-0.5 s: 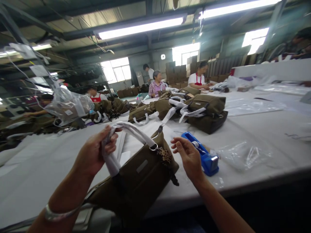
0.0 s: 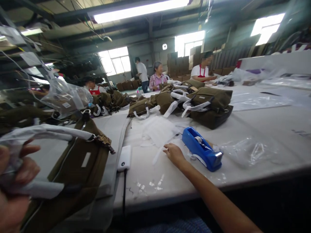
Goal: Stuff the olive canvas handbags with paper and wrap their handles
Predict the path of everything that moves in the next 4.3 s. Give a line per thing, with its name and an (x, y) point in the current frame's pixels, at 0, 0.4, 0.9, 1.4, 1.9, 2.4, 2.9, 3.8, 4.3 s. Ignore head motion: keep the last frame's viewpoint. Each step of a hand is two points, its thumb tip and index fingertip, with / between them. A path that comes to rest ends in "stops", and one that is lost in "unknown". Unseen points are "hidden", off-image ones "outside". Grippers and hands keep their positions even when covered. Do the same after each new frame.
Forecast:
olive canvas handbag: (135, 176) (132, 173) (129, 170) (145, 176) (143, 181) (143, 185) (139, 190) (128, 206) (130, 212)
white serrated plastic strap: (158, 154) (154, 149) (190, 136) (158, 149) (158, 157) (155, 159) (142, 147) (141, 150) (145, 152)
right hand: (165, 151)/(162, 150) (155, 154)/(157, 153) (182, 138)/(183, 137) (171, 147)/(171, 147) (165, 158)/(158, 165) (159, 155)/(157, 168) (161, 164)/(161, 176) (149, 157)/(148, 152) (145, 153)/(155, 166)

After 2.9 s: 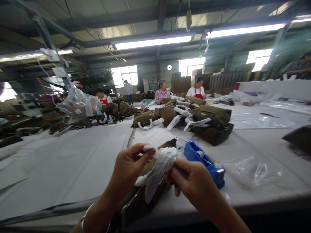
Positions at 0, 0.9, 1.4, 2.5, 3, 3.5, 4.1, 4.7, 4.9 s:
olive canvas handbag: (146, 191) (142, 198) (145, 202) (147, 189) (156, 186) (152, 167) (151, 169) (148, 168) (148, 168)
white serrated plastic strap: (152, 151) (151, 152) (154, 153) (145, 151) (169, 154) (150, 139) (142, 159) (137, 163) (137, 163)
left hand: (157, 151)/(156, 153) (153, 149)/(155, 147) (154, 165)/(159, 152) (145, 144)/(139, 128) (169, 160)/(164, 150) (150, 138)/(152, 130) (145, 163)/(136, 147) (186, 210)/(192, 204) (176, 205)/(179, 212)
right hand: (166, 169)/(166, 180) (158, 157)/(157, 155) (156, 153)/(163, 167) (161, 158)/(153, 160) (178, 153)/(172, 149) (194, 179)/(188, 174) (186, 186)/(182, 188) (194, 209)/(192, 214) (211, 190)/(206, 188)

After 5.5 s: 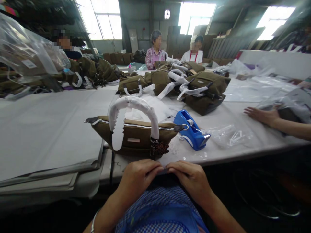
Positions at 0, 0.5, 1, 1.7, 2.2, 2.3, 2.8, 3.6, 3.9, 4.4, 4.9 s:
thin clear plastic fastener: (164, 168) (164, 166) (161, 152) (165, 145) (162, 147) (162, 147) (159, 146) (163, 144) (162, 146) (166, 144) (165, 146)
left hand: (161, 168)/(162, 169) (164, 169)/(164, 169) (150, 154)/(153, 151) (155, 155)/(151, 148) (149, 151)/(151, 148) (149, 151)/(150, 147) (150, 150)/(152, 148) (136, 142)/(136, 144) (148, 144)/(150, 144) (157, 148)/(163, 143) (163, 148)/(165, 148)
right hand: (170, 168)/(165, 169) (170, 165)/(165, 168) (166, 155)/(163, 157) (173, 146)/(170, 146) (170, 148)/(166, 147) (170, 148)/(167, 147) (166, 147)/(162, 146) (171, 149)/(171, 145) (175, 145)/(175, 139) (173, 143)/(172, 141) (168, 148)/(166, 147)

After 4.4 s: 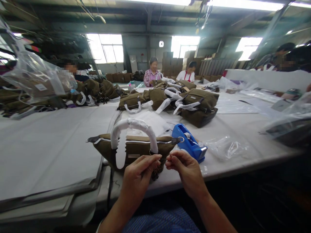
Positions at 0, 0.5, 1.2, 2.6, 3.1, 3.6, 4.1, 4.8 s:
olive canvas handbag: (134, 151) (134, 151) (134, 151) (134, 151) (133, 152) (136, 158) (138, 150) (137, 148)
white wrapping paper sheet: hidden hidden hidden (156, 120) (230, 165) (200, 213) (188, 197) (157, 184)
left hand: (155, 162)/(161, 157) (161, 162)/(163, 162) (161, 163)/(163, 166) (142, 169)/(141, 157) (158, 163)/(150, 147) (157, 166)/(154, 160) (157, 156)/(156, 157) (155, 157)/(150, 153)
right hand: (171, 157)/(170, 155) (166, 162)/(165, 161) (165, 165)/(163, 166) (160, 116)/(163, 115) (239, 172)/(246, 172) (201, 178)/(198, 174) (188, 167)/(186, 166) (170, 167)/(166, 164)

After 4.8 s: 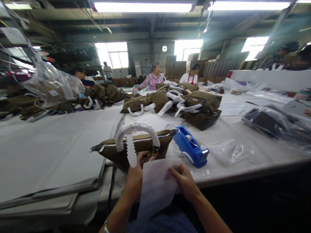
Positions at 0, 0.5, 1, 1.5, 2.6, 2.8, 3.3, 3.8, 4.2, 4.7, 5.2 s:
olive canvas handbag: (136, 149) (134, 152) (134, 150) (132, 149) (133, 150) (132, 151) (133, 152) (132, 152) stops
white wrapping paper sheet: (156, 186) (162, 177) (158, 171) (152, 171) (156, 178) (156, 180) (159, 183) (153, 170) (152, 164) (152, 162) (154, 157)
left hand: (154, 158)/(150, 154) (158, 158)/(157, 156) (157, 160)/(156, 159) (137, 165)/(138, 163) (157, 161)/(155, 154) (156, 161)/(154, 154) (156, 163)/(153, 155) (153, 163)/(152, 153) (148, 168)/(147, 152) (149, 166)/(148, 151) (161, 173)/(149, 152)
right hand: (169, 168)/(165, 166) (166, 160)/(163, 161) (159, 153)/(157, 150) (158, 153)/(156, 147) (160, 155)/(159, 151) (172, 154)/(165, 156) (164, 167)/(161, 162) (155, 169)/(155, 165) (152, 161)/(156, 169) (152, 162)/(154, 171) (153, 163)/(156, 173)

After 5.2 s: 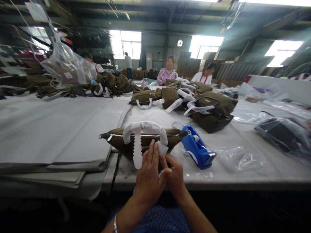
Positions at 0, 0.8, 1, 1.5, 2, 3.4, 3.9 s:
white wrapping paper sheet: (161, 150) (152, 171) (151, 173) (150, 172) (151, 166) (147, 169) (150, 168)
piece of clear tape: hidden hidden hidden hidden (213, 158) (161, 149) (164, 148)
left hand: (169, 167)/(157, 145) (161, 158)/(157, 153) (160, 157)/(156, 152) (160, 156)/(157, 152) (161, 154)/(156, 150) (157, 156)/(156, 151) (159, 155)/(159, 151)
right hand: (161, 156)/(161, 166) (178, 150)/(175, 150) (206, 143)/(206, 143) (215, 143)/(211, 144) (214, 158)/(213, 162) (159, 148)/(166, 156) (172, 148)/(167, 150)

